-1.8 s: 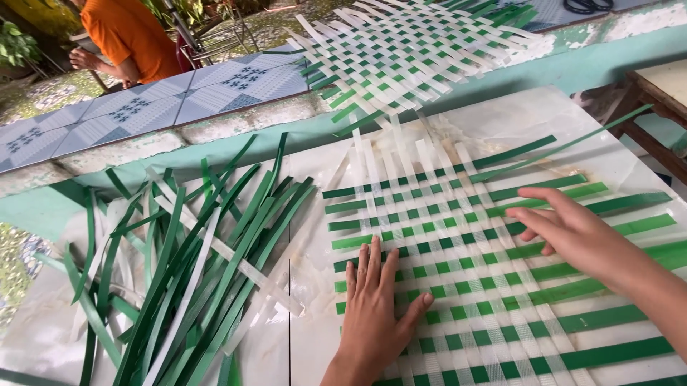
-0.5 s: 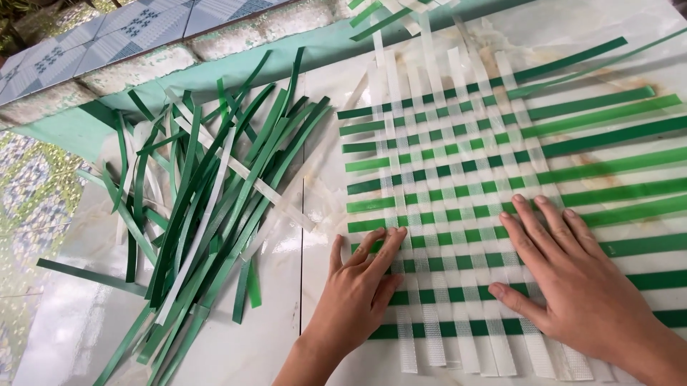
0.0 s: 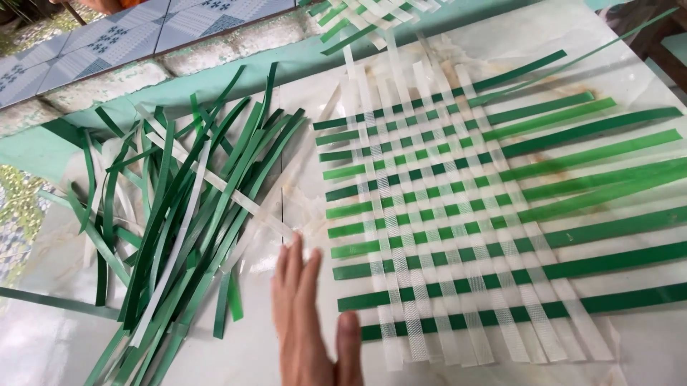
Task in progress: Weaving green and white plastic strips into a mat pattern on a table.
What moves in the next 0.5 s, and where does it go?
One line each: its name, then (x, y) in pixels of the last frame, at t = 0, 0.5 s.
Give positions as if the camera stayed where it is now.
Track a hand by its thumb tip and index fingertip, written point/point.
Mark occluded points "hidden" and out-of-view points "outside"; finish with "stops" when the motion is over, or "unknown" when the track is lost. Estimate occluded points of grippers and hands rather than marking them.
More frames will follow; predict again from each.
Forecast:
left hand: (350, 311)/(315, 254) (386, 307)/(344, 274)

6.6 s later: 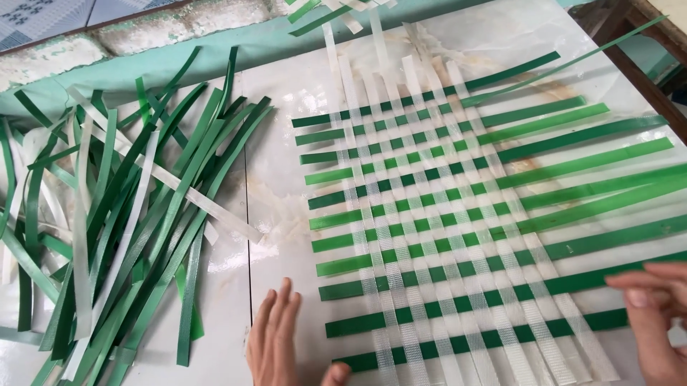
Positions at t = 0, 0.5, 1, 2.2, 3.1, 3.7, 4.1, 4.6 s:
left hand: (348, 364)/(296, 296) (509, 325)/(467, 274) (505, 326)/(469, 273) (495, 329)/(468, 274) (493, 326)/(468, 274) (494, 334)/(469, 276) stops
right hand: (632, 287)/(643, 266) (601, 234)/(593, 251) (605, 228)/(581, 234) (599, 225)/(574, 224) (598, 223)/(578, 217) (571, 276)/(572, 230) (568, 337)/(564, 237) (566, 345)/(542, 254)

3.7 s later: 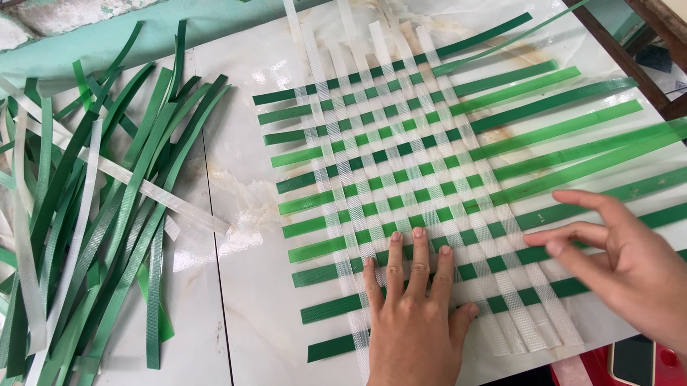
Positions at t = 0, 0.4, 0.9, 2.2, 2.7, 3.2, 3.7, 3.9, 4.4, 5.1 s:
left hand: (475, 306)/(448, 251) (474, 304)/(448, 250) (474, 304)/(449, 249) (503, 336)/(451, 248) (489, 306)/(453, 252) (468, 294)/(452, 253) stops
right hand: (548, 244)/(549, 197) (545, 302)/(541, 205) (543, 310)/(520, 223) (545, 306)/(517, 241) (547, 302)/(518, 251) (547, 271)/(515, 241) (551, 255)/(523, 211) (548, 258)/(521, 218) (534, 248)/(528, 210) (501, 251)/(522, 164)

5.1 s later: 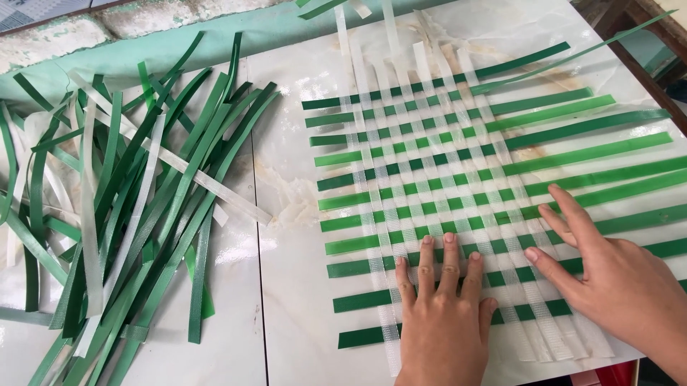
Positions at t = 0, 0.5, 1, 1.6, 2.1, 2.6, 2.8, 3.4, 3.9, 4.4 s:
left hand: (494, 300)/(477, 256) (494, 300)/(476, 256) (493, 300)/(476, 256) (493, 299)/(476, 257) (493, 299)/(479, 256) (494, 301)/(479, 257) (495, 302)/(478, 257) (341, 215)/(388, 253) (294, 152)/(336, 212) (305, 136)/(342, 200)
right hand: (528, 260)/(553, 179) (525, 261)/(548, 185) (534, 261)/(547, 193) (531, 261)/(551, 193) (534, 261)/(551, 189) (529, 257)/(548, 193) (529, 258)/(551, 193) (651, 160)/(612, 192) (619, 91)/(558, 152) (576, 93)/(526, 154)

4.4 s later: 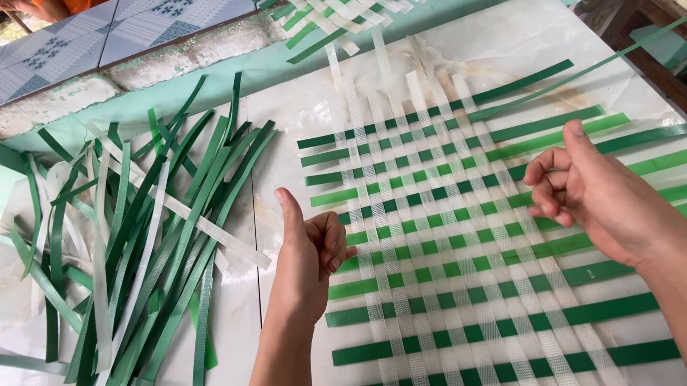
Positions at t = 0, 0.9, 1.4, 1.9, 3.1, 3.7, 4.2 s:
green and white woven strip mat: (441, 214) (450, 219) (459, 214) (458, 211) (460, 214) (444, 212) (437, 205)
left hand: (282, 192)/(324, 254) (262, 214)/(328, 293) (240, 221)/(316, 306) (220, 228)/(306, 312) (230, 225)/(309, 317) (274, 209)/(319, 290) (308, 215)/(343, 284)
right hand: (571, 122)/(524, 186) (620, 119)/(553, 188) (666, 105)/(573, 180) (670, 99)/(574, 178) (666, 95)/(575, 180) (593, 128)/(530, 191) (581, 143)/(521, 198)

